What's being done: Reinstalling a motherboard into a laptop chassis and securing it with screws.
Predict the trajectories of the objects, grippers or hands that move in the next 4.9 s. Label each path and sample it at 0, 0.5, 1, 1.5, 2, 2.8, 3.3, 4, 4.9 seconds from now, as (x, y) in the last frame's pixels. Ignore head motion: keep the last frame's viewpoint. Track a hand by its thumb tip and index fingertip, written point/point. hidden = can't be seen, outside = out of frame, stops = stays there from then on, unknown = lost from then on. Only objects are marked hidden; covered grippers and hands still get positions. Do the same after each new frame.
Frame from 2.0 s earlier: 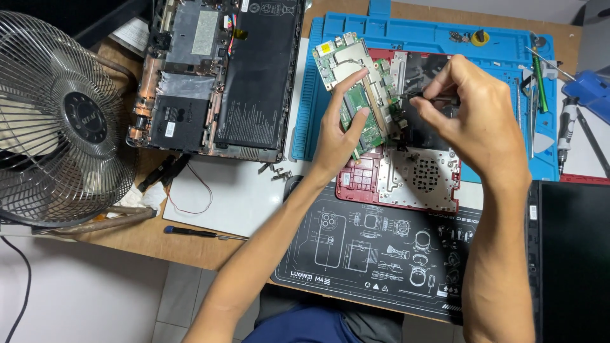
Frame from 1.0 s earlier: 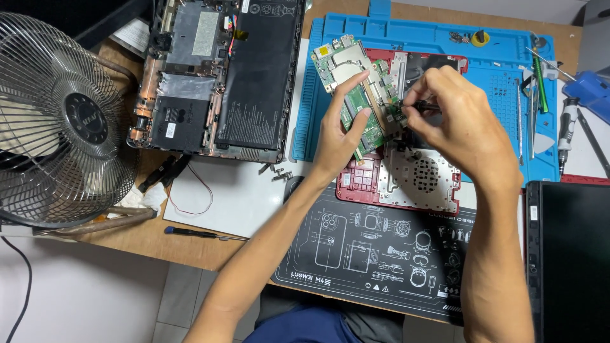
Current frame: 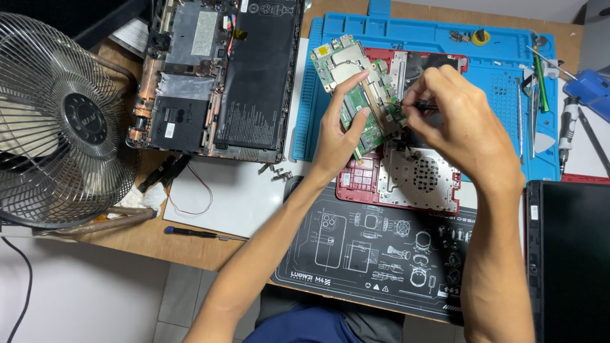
green motherboard: (360, 97) (364, 99) (378, 122) (376, 112) (378, 121) (383, 128) (386, 128) (388, 136) (385, 138)
metal heatsink plate with copper pipe: (366, 87) (370, 88) (390, 113) (380, 102) (386, 112) (392, 119) (396, 117) (398, 126) (394, 127)
black precision screwdriver: (425, 106) (424, 109) (434, 121) (430, 97) (418, 99) (425, 110) (429, 104) (424, 111) (424, 111)
left hand: (367, 109)/(365, 74) (369, 111)/(367, 75) (378, 128)/(389, 88) (373, 117)/(370, 75) (380, 118)/(374, 74) (385, 124)/(386, 81) (384, 130)/(395, 87) (392, 132)/(400, 92) (390, 126)/(397, 96)
right hand: (411, 111)/(414, 107) (406, 115)/(414, 110) (425, 135)/(420, 125) (431, 96)/(426, 89) (412, 107)/(411, 96) (414, 118)/(416, 109) (411, 110)/(428, 96) (410, 125)/(412, 97) (412, 127)/(412, 101)

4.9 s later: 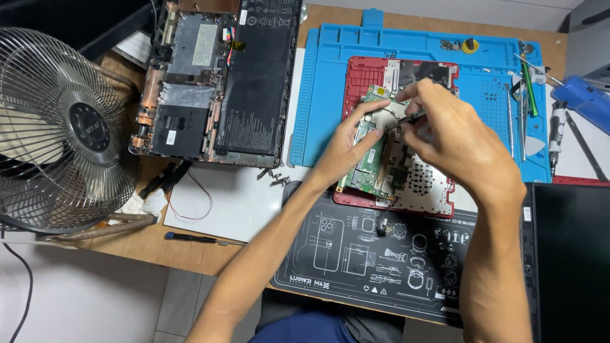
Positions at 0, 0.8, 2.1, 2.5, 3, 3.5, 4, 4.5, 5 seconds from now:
green motherboard: (379, 143) (378, 143) (373, 135) (374, 133) (367, 126) stops
metal heatsink plate with copper pipe: (388, 132) (387, 132) (381, 125) (381, 124) (374, 116) (376, 117) (374, 116) (374, 114) (369, 111)
black precision screwdriver: (416, 116) (417, 113) (397, 113) (404, 115) (422, 94) (427, 91) (423, 90) (422, 87) (426, 85)
left hand: (385, 131)/(390, 103) (384, 128)/(391, 109) (378, 123)/(385, 121) (375, 120)/(383, 107) (372, 118)/(373, 91) (373, 119)/(373, 93) (371, 117)/(372, 92) (371, 116)/(366, 83) (353, 109)/(360, 96)
right hand: (404, 131)/(405, 107) (401, 126)/(408, 106) (396, 119)/(403, 114) (415, 123)/(408, 113) (398, 96)/(405, 113) (395, 98)/(408, 106) (392, 100)/(403, 103) (389, 112)/(404, 100) (386, 112)/(414, 93)

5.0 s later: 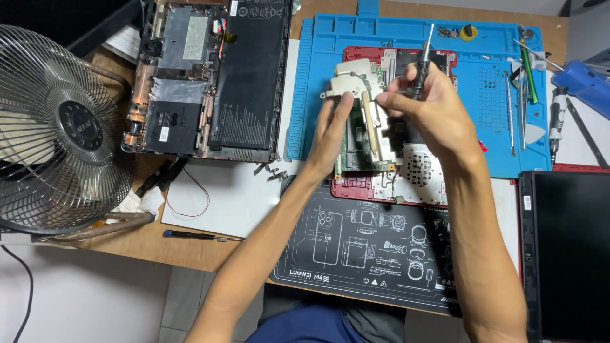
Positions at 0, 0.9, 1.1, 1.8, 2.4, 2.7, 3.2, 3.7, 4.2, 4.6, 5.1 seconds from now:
metal heatsink plate with copper pipe: (364, 102) (343, 112) (344, 112) (342, 111) (345, 110) (346, 110) (388, 92) (370, 113) (372, 116) stops
black precision screwdriver: (421, 72) (412, 132) (407, 135) (401, 130) (407, 95) (380, 103) (434, 82) (408, 96) (416, 89) (414, 89) (420, 86)
left hand: (347, 100)/(355, 87) (348, 99)/(338, 125) (348, 99)/(340, 125) (347, 97)/(339, 127) (345, 96)/(373, 107) (355, 78)/(375, 86) (335, 92)/(320, 64) (350, 97)/(341, 71) (356, 101)/(353, 92) (357, 105)/(348, 88) (364, 101)/(341, 72)
right hand: (381, 102)/(409, 82) (408, 138)/(412, 135) (406, 135)/(409, 141) (405, 130)/(407, 139) (377, 98)/(394, 110) (353, 125)/(372, 117) (406, 103)/(417, 96) (389, 121)/(402, 115) (386, 114)/(407, 108) (384, 117)/(406, 106) (392, 96)/(410, 98)

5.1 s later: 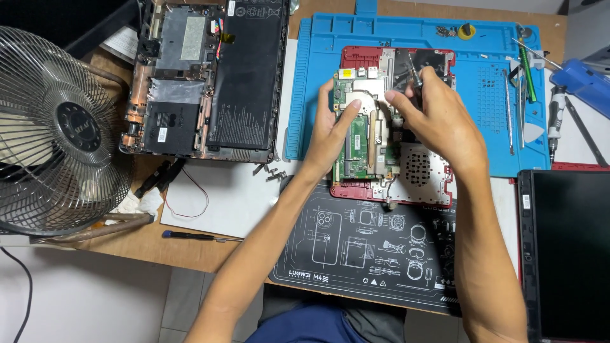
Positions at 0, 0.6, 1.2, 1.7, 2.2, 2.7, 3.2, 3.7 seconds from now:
black precision screwdriver: (419, 85) (401, 97) (389, 105) (395, 109) (404, 107) (417, 110) stops
left hand: (364, 100)/(340, 70) (365, 104)/(369, 87) (370, 106)/(374, 103) (373, 108)/(373, 108) (371, 112)/(370, 116) stops
right hand: (392, 95)/(410, 97) (390, 106)/(402, 96) (388, 115)/(390, 100) (388, 121)/(386, 104) (392, 114)/(389, 105) (404, 118)/(405, 108) (401, 124)/(401, 110) (402, 124)/(401, 110)

